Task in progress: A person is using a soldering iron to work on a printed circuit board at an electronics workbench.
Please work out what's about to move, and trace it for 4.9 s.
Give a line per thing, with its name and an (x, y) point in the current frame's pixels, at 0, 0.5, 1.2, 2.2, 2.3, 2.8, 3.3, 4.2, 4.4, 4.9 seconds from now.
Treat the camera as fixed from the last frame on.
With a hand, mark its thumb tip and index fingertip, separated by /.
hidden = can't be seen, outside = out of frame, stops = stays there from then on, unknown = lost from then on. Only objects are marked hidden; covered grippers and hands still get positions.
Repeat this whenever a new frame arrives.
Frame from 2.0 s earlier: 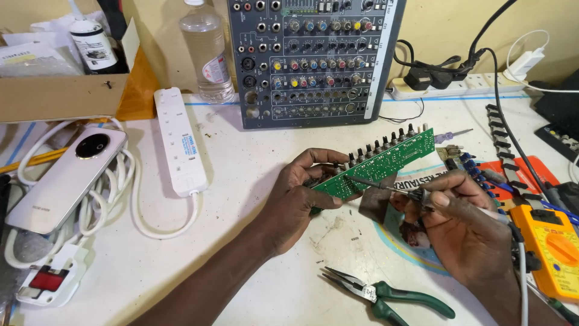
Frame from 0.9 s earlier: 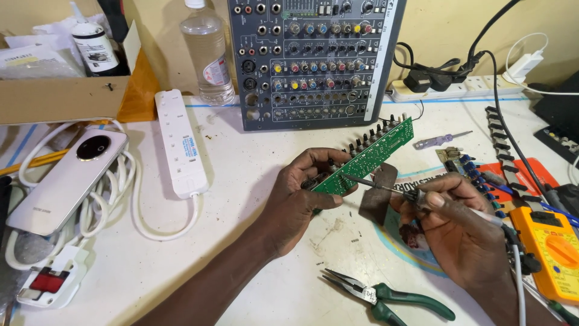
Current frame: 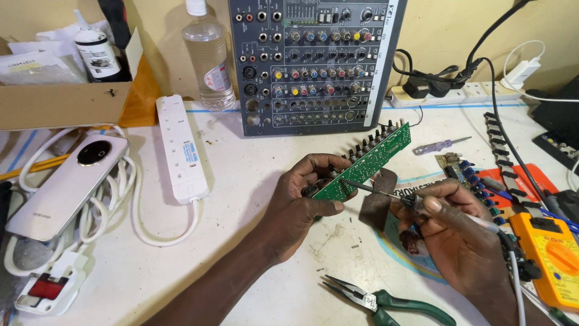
long green circuit board: (364, 167) (363, 168) (363, 159) (360, 146) (359, 146) (359, 147) (359, 148) (362, 154) (362, 154) (368, 152)
left hand: (343, 210)/(345, 165) (345, 203)/(348, 166) (341, 194)/(348, 167) (346, 198)/(347, 168) (345, 198)/(347, 168) (344, 196)/(346, 167) (344, 197)/(347, 168) (336, 195)/(338, 169) stops
right hand: (431, 204)/(426, 202) (436, 202)/(433, 203) (447, 199)/(441, 201) (443, 201)/(441, 205) (448, 201)/(445, 209) (445, 202)/(442, 204) (443, 201)/(438, 204) (442, 204)/(440, 210) (442, 203)/(438, 208) (434, 208)/(437, 208)

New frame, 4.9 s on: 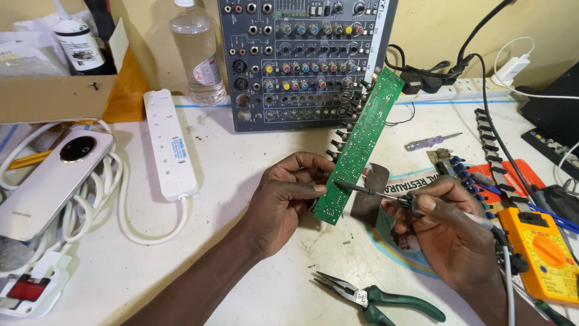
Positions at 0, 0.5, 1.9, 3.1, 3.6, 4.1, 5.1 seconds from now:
corded soldering iron: (419, 205) (418, 206) (411, 232) (424, 209) (425, 203) stops
left hand: (326, 191)/(330, 169) (323, 191)/(331, 170) (316, 180)/(326, 162) (316, 190)/(329, 154) (319, 190)/(330, 154) stops
right hand: (424, 204)/(426, 204) (424, 206)/(427, 206) (393, 231)/(401, 218) (434, 212)/(426, 197) (436, 197)/(430, 199) (434, 198)/(429, 200) (431, 204)/(426, 195)

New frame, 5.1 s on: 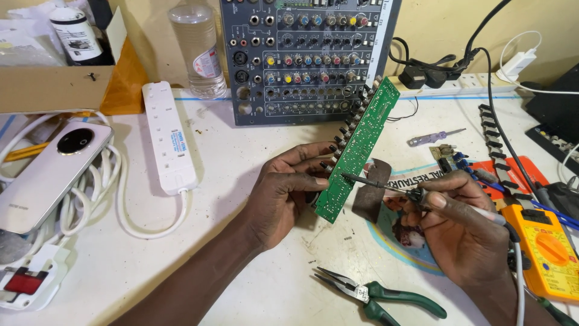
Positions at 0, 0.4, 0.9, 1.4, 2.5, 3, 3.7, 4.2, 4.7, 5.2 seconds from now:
long green circuit board: (357, 150) (358, 151) (360, 146) (360, 146) (365, 154) (361, 150) (344, 139) (334, 139) stops
left hand: (325, 184)/(334, 148) (326, 184)/(336, 149) (322, 188)/(336, 149) (322, 187)/(335, 148) (322, 191)/(339, 153) (321, 185)/(334, 149) (332, 198)/(322, 146) (337, 195)/(325, 141) stops
right hand: (436, 199)/(431, 190) (443, 194)/(437, 188) (443, 195)/(435, 189) (441, 196)/(432, 191) (443, 202)/(443, 190) (444, 195)/(436, 190) (437, 194)/(432, 193) (434, 197)/(430, 192) (427, 199)/(424, 190) (428, 198)/(425, 188)

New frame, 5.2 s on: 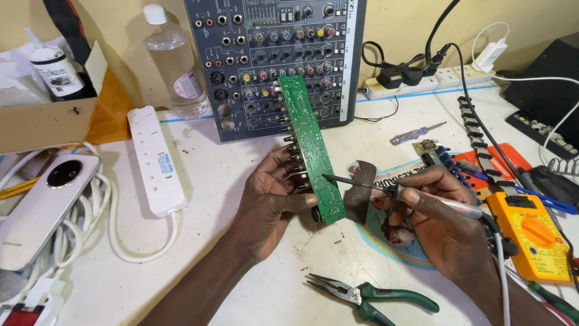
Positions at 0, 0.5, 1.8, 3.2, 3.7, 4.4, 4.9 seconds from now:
corded soldering iron: (405, 195) (411, 190) (412, 196) (405, 220) stops
left hand: (318, 199)/(303, 154) (318, 201)/(302, 154) (299, 168)/(303, 152) stops
right hand: (408, 196)/(404, 187) (422, 189)/(416, 188) (418, 197)/(409, 187) (399, 221)/(398, 202) stops

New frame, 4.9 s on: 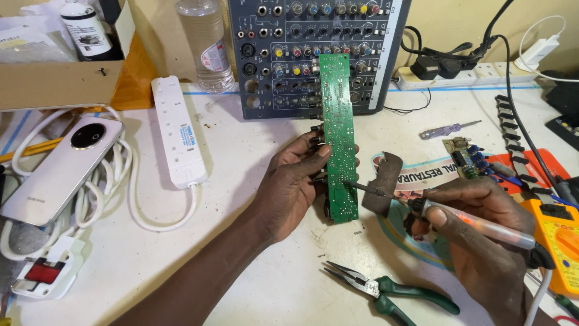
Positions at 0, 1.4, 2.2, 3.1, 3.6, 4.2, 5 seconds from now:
right hand: (436, 213)/(436, 199) (440, 209)/(437, 196) (447, 210)/(443, 195) (440, 210)/(438, 197) (440, 211)/(437, 197) (439, 212)/(436, 197) (442, 209)/(439, 197)

